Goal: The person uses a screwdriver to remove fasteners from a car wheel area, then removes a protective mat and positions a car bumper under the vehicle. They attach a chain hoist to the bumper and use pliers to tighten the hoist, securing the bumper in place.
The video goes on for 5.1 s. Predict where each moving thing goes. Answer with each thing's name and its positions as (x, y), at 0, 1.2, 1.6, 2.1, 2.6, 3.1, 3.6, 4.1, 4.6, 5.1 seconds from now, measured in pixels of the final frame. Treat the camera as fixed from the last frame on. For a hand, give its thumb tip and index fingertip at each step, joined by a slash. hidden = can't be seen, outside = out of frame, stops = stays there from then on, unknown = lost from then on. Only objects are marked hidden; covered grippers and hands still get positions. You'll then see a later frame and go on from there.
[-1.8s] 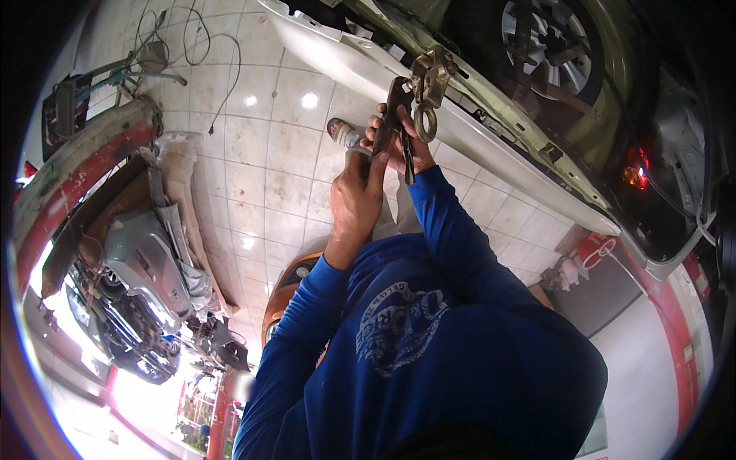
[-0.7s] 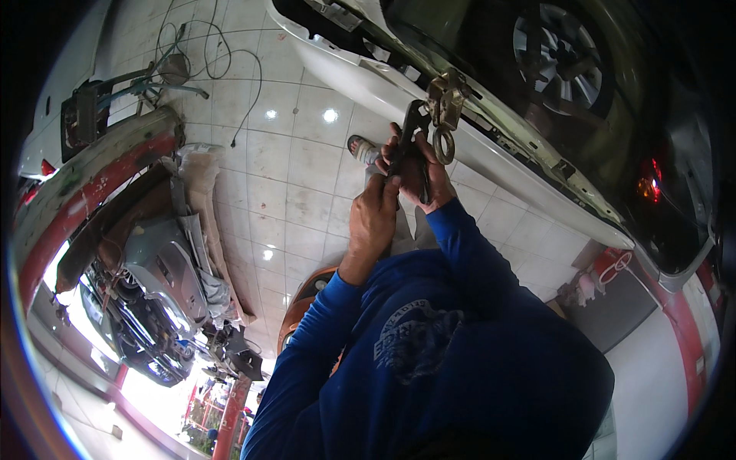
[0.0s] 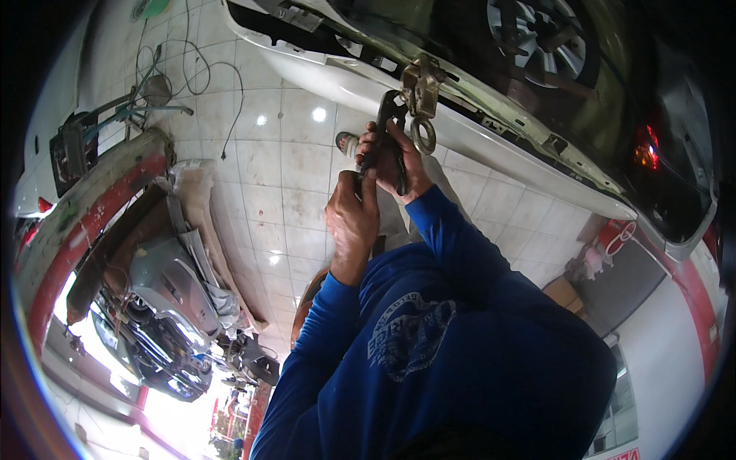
black locking pliers: (385, 133) (382, 134) (381, 129) (386, 131) (387, 132) (384, 131) (377, 123) (367, 119) (390, 126) (390, 126)
left hand: (369, 172)/(358, 184) (359, 169)/(368, 192) (367, 176)/(355, 184) (371, 172)/(362, 185) (386, 170)/(364, 177) (374, 140)/(389, 149) (379, 137)/(383, 139) (373, 132)/(379, 136) (400, 143)/(403, 150) (401, 150)/(403, 149)
right hand: (394, 121)/(374, 126) (387, 119)/(369, 129) (391, 126)/(358, 127) (393, 115)/(372, 129) (389, 113)/(373, 133) (387, 133)/(371, 143) (408, 98)/(411, 100) (411, 96)/(412, 105) (409, 92)/(414, 104) (439, 66)/(453, 84)

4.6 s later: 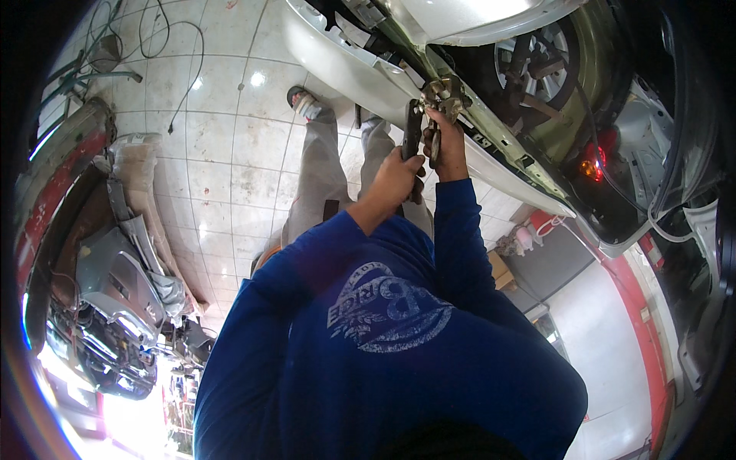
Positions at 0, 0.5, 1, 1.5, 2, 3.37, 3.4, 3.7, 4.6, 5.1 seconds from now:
black locking pliers: (412, 138) (411, 137) (412, 140) (414, 140) (408, 138) (396, 151) (397, 150) (394, 145) (393, 138) (396, 139)
left hand: (422, 158)/(419, 162) (420, 163)/(418, 160) (423, 162)/(419, 161) (425, 161)/(419, 158) (420, 158)/(414, 156) (401, 163)/(399, 160) (402, 163)/(399, 160) (397, 158)/(395, 157) (396, 144)/(396, 148) (400, 137)/(404, 142)
right hand: (432, 107)/(430, 117) (470, 95)/(467, 106) (458, 84)/(460, 95) (458, 84)/(466, 92) (459, 85)/(465, 86) (457, 198)/(454, 189) (457, 201)/(453, 193) (464, 186)/(453, 200) (441, 202)/(423, 213) (428, 219)/(408, 227)

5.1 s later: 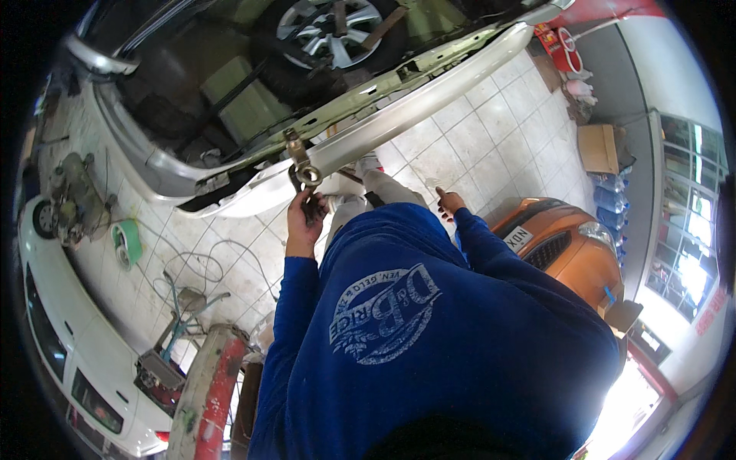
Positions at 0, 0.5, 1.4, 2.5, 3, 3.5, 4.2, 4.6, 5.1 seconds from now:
left hand: (305, 191)/(312, 189) (307, 191)/(314, 189) (310, 191)/(314, 190) (311, 189)/(314, 191) (305, 193)/(316, 187) (310, 191)/(318, 189) (304, 192)/(320, 187) (289, 221)/(307, 212) (306, 251)/(310, 252)
right hand: (436, 186)/(437, 206) (360, 150)/(377, 148) (284, 138)/(299, 137) (285, 136)/(295, 130) (290, 130)/(315, 134) (308, 155)/(329, 154) (322, 159)/(335, 159) (348, 169)/(356, 174) (440, 193)/(440, 212)

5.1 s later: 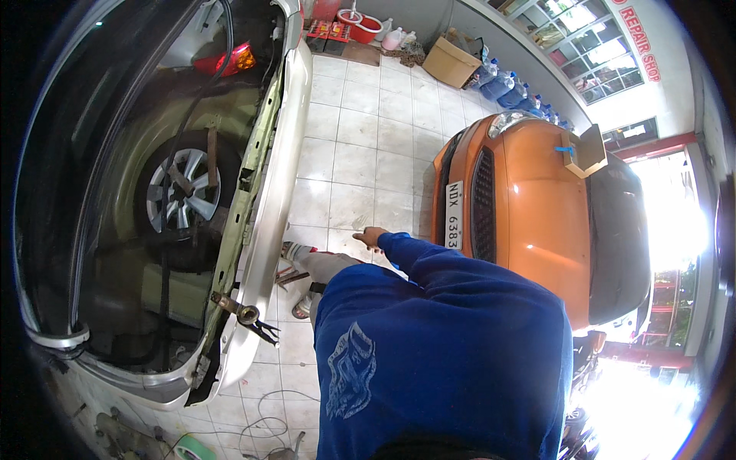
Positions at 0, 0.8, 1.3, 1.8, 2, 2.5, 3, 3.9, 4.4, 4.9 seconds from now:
left hand: (308, 361)/(312, 358) (350, 315)/(353, 314) (364, 289)/(365, 288) (387, 291)/(386, 289) (396, 285)/(395, 282) (398, 278)/(397, 274) (395, 268)/(394, 266) (390, 218)/(390, 219) (388, 218)/(389, 220) (383, 216)/(383, 216)
right hand: (351, 235)/(367, 245) (314, 185)/(328, 184) (311, 185)/(320, 181) (311, 196)/(322, 192) (312, 200)/(319, 190) (313, 197)/(313, 185) (312, 177)/(313, 171) (306, 148)/(316, 148) (307, 147)/(315, 145) (304, 144)/(313, 142)

